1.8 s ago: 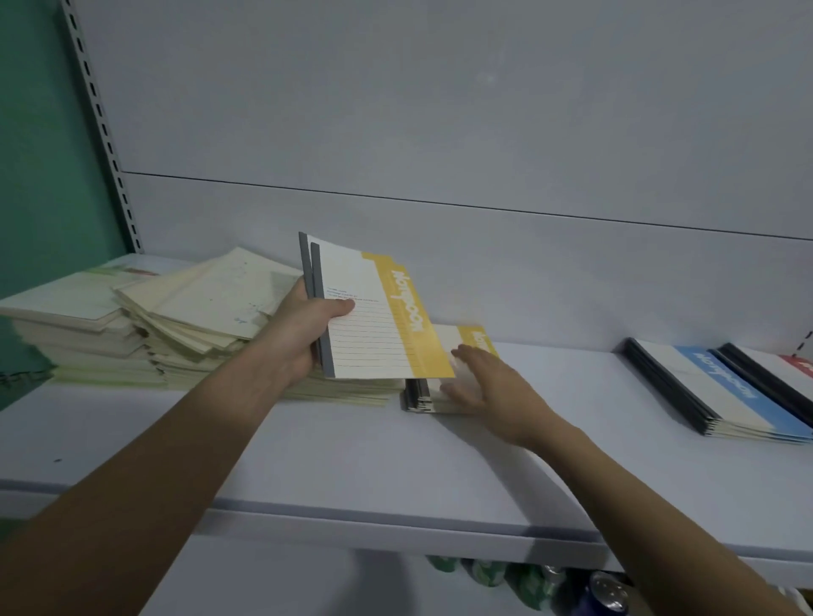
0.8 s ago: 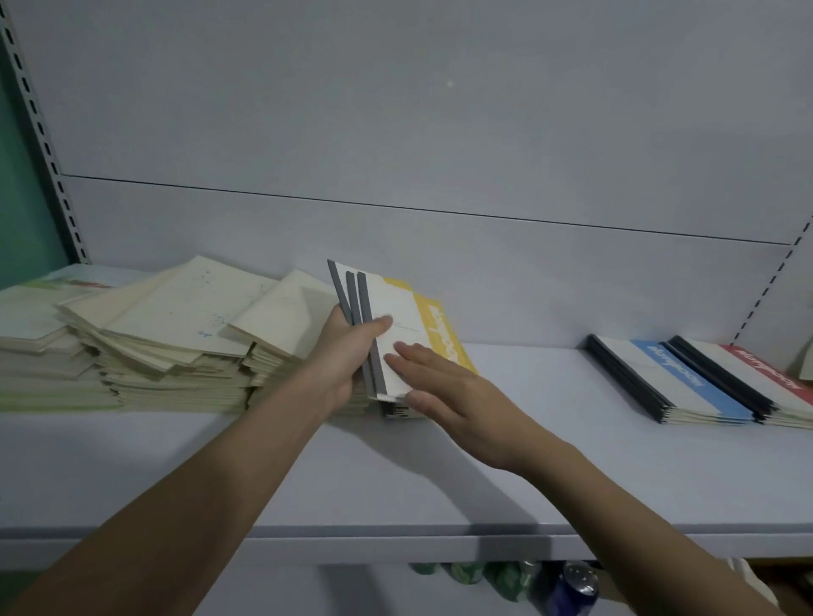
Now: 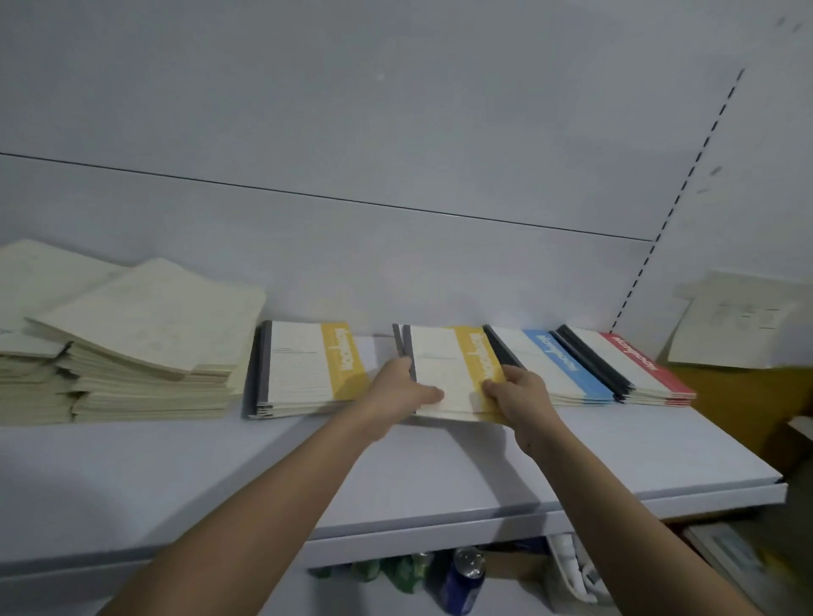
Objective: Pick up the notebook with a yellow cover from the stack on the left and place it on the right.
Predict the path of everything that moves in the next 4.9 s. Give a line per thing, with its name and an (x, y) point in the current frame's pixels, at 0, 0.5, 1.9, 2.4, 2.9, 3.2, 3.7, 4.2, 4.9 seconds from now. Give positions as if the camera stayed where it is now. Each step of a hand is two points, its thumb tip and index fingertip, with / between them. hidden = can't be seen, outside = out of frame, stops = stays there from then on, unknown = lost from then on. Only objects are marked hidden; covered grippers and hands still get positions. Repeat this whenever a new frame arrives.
yellow-striped notebook: (309, 363) (309, 363) (309, 363) (309, 363) (309, 363) (309, 363) (305, 315) (215, 295) (206, 307)
yellow-striped notebook: hidden hidden hidden hidden hidden hidden (273, 378) (273, 378) (244, 319)
left hand: (441, 394)/(439, 374) (472, 420)/(431, 372) (488, 405)/(444, 369) (483, 406)/(445, 368) (388, 369)/(366, 340) (239, 357)/(242, 326) (219, 299)/(242, 340) (176, 308)/(180, 276) (209, 283)/(198, 263)
right hand: (487, 383)/(484, 369) (475, 372)/(485, 375) (477, 367)/(483, 360) (492, 399)/(466, 377) (399, 378)/(390, 364) (268, 418)/(288, 356) (316, 308)/(313, 340) (273, 408)/(314, 346) (257, 342)/(243, 316)

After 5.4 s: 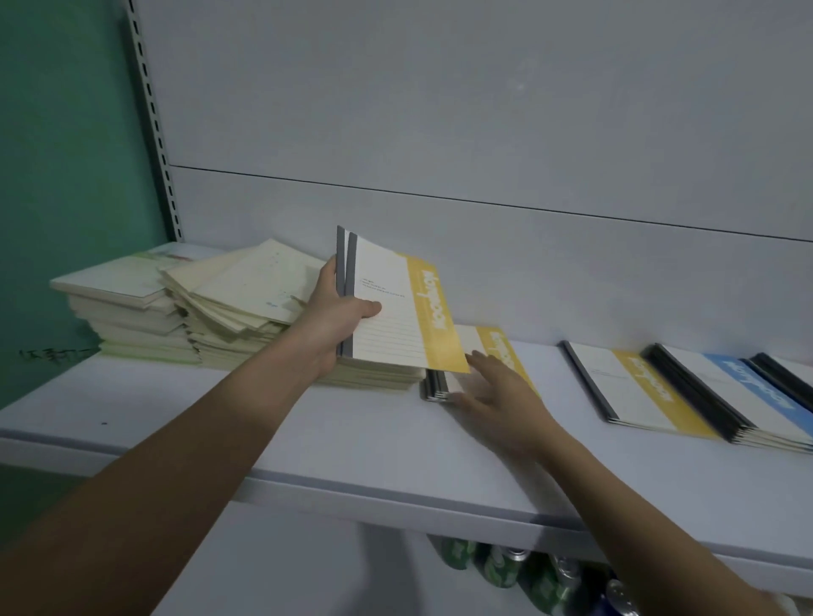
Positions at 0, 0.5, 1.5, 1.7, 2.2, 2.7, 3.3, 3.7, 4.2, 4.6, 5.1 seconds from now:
yellow-striped notebook: (347, 279) (364, 300) hidden hidden hidden hidden hidden hidden hidden hidden hidden
yellow-striped notebook: (400, 309) (413, 338) hidden hidden hidden hidden hidden hidden hidden hidden hidden
yellow-striped notebook: (478, 358) (483, 307) (607, 404) (633, 392) (639, 386) stops
yellow-striped notebook: hidden hidden (475, 362) (475, 362) (475, 362) (475, 362) (475, 362) (469, 363) (449, 355) (384, 355) (409, 381)
yellow-striped notebook: hidden hidden hidden hidden hidden hidden hidden hidden hidden (476, 358) (468, 340)
left hand: (379, 306)/(359, 259) (386, 316)/(378, 279) (582, 430)/(557, 379) (629, 420)/(599, 387) (637, 395)/(596, 356) (525, 348)/(519, 330) (405, 349)/(404, 331) (445, 375)/(445, 390) (428, 359)/(438, 336) (367, 357)/(369, 311) (393, 359)/(397, 326)
right hand: (457, 393)/(461, 371) (504, 308)/(493, 347) (651, 429)/(645, 412) (688, 408)/(687, 386) (683, 371)/(678, 350) (569, 356)/(555, 352) (442, 403)/(454, 367) (491, 381)/(481, 354) (514, 379)/(498, 365) (454, 404)/(464, 372) (503, 368)/(483, 345)

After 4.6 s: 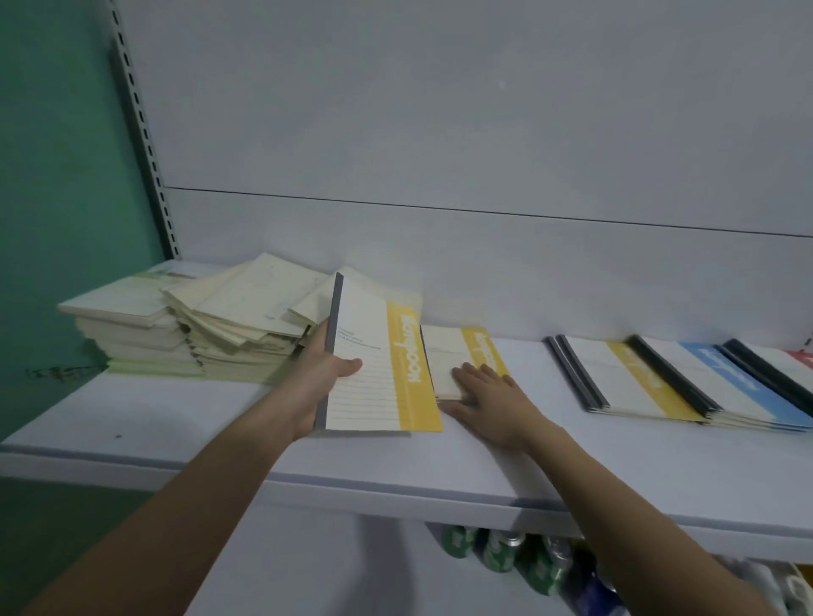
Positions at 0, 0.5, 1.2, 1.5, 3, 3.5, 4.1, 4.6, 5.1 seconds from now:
yellow-striped notebook: (377, 359) (401, 383) (332, 324) (320, 313) hidden hidden hidden hidden hidden
yellow-striped notebook: (464, 358) (452, 343) (390, 358) (383, 346) hidden hidden hidden hidden hidden
yellow-striped notebook: hidden hidden (468, 364) (468, 364) (595, 376) (620, 373) stops
yellow-striped notebook: hidden hidden hidden hidden (468, 364) (468, 364) (468, 364) (468, 364) (482, 403)
left hand: (361, 363)/(360, 320) (384, 364)/(387, 334) (355, 355)/(353, 316) (342, 344)/(341, 309) (567, 393)/(578, 370) (629, 392)/(628, 379) (509, 403)/(511, 385) (392, 422)/(404, 416) (461, 408)/(477, 390)
right hand: (444, 402)/(454, 371) (484, 367)/(466, 347) (440, 396)/(444, 369) (453, 390)/(471, 408) (642, 383)/(635, 365) (655, 373)/(652, 368) (553, 386)/(532, 378) (446, 406)/(461, 402) (449, 454)/(453, 432)

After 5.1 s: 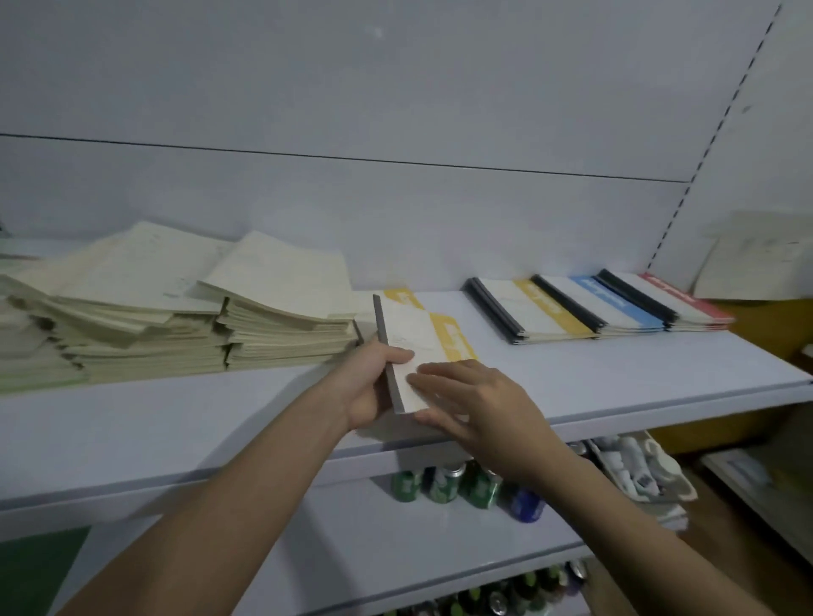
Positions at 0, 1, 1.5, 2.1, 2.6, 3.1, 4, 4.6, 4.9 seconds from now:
yellow-striped notebook: (426, 352) (286, 288) (278, 255) hidden hidden hidden hidden hidden hidden
yellow-striped notebook: (387, 302) (395, 306) (341, 279) (292, 284) (341, 309) hidden hidden hidden hidden
yellow-striped notebook: hidden hidden (406, 321) (406, 321) (405, 281) (432, 304) (540, 301) stops
left hand: (412, 358)/(423, 339) (260, 283)/(256, 239) (320, 257)/(307, 245) (274, 281)/(252, 243) (317, 294)/(307, 261) (403, 298)/(396, 279) (535, 310)/(538, 298) (530, 341)/(515, 303) (520, 335)/(508, 293)
right hand: (416, 401)/(411, 382) (401, 307)/(413, 336) (322, 337)/(305, 304) (371, 357)/(381, 340) (434, 255)/(426, 303) (445, 333)/(431, 309) (549, 323)/(539, 308) (552, 333)/(534, 320) (564, 314)/(546, 312)

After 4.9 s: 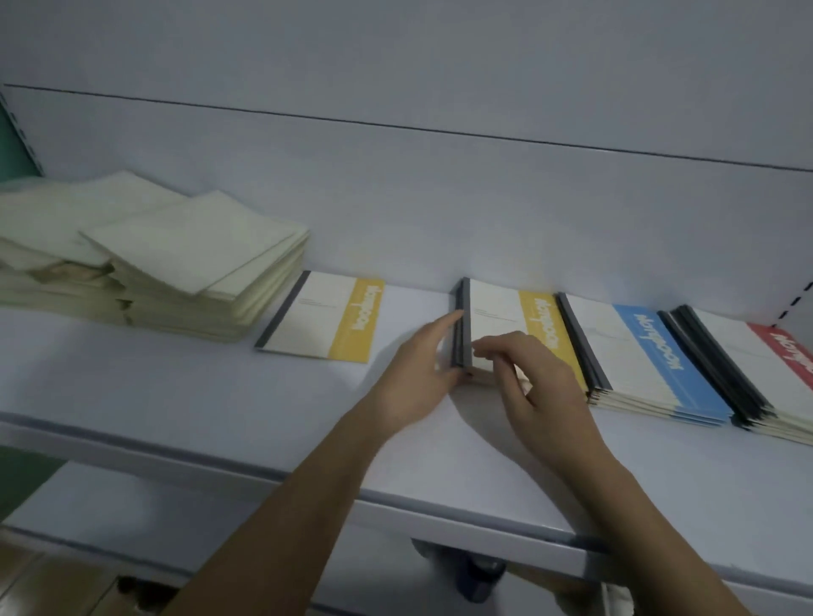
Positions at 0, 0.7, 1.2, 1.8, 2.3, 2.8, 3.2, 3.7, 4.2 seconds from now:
yellow-striped notebook: (325, 316) (312, 304) (277, 272) (229, 214) (284, 259) hidden hidden hidden hidden
yellow-striped notebook: hidden hidden (162, 319) (162, 319) (210, 235) (211, 266) (301, 292) (487, 323) (532, 326)
left hand: (459, 370)/(460, 310) (206, 330)/(220, 332) (245, 260)/(271, 265) (145, 183)/(170, 171) (213, 219)/(231, 205) (284, 264)/(285, 245) (333, 300)/(351, 278) (487, 351)/(488, 297) (487, 369)/(499, 322)
right hand: (501, 358)/(476, 348) (272, 323)/(296, 339) (223, 299)/(254, 291) (273, 339)/(308, 341) (375, 230)/(367, 242) (326, 291)/(346, 257) (412, 336)/(424, 312) (540, 340)/(550, 344) (509, 360)/(507, 354)

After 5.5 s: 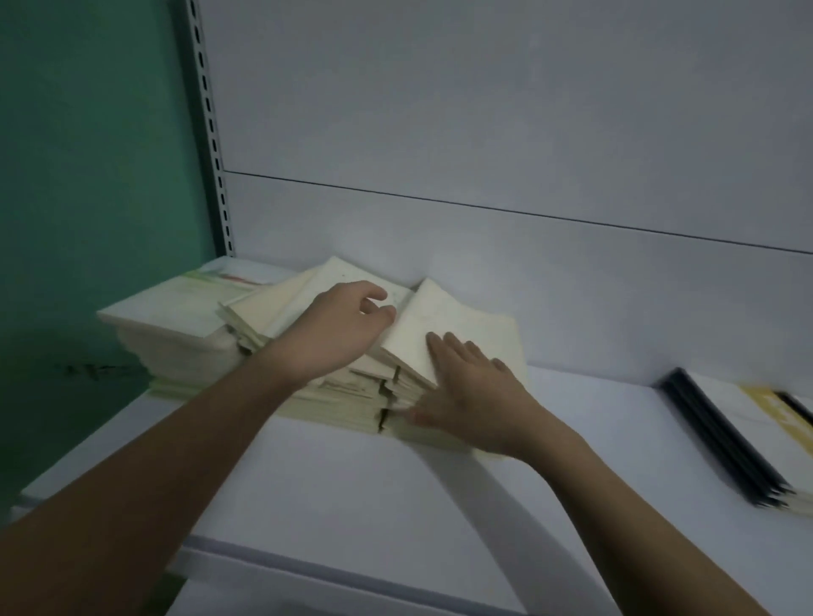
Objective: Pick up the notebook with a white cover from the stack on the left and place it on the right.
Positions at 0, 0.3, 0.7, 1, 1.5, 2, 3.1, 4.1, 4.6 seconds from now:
plain cream-white notebook: (451, 337) (459, 322) (422, 307) (342, 297) (338, 317) (350, 321) hidden hidden hidden
plain cream-white notebook: hidden hidden hidden (473, 340) (467, 333) (424, 329) (442, 333) (662, 438) (673, 440)
left hand: (395, 303)/(391, 291) (423, 282)/(429, 308) (406, 315)/(411, 288) (317, 294)/(316, 262) (301, 314)/(311, 281) (373, 276)/(390, 305) (410, 305)/(425, 310) (611, 442)/(582, 414) (617, 436)/(592, 423)
right hand: (397, 403)/(428, 348) (490, 334)/(467, 305) (486, 354)/(491, 304) (433, 390)/(459, 367) (496, 353)/(484, 365) (401, 366)/(390, 343) (494, 348)/(490, 377) (682, 462)/(695, 451) (684, 514)/(687, 461)

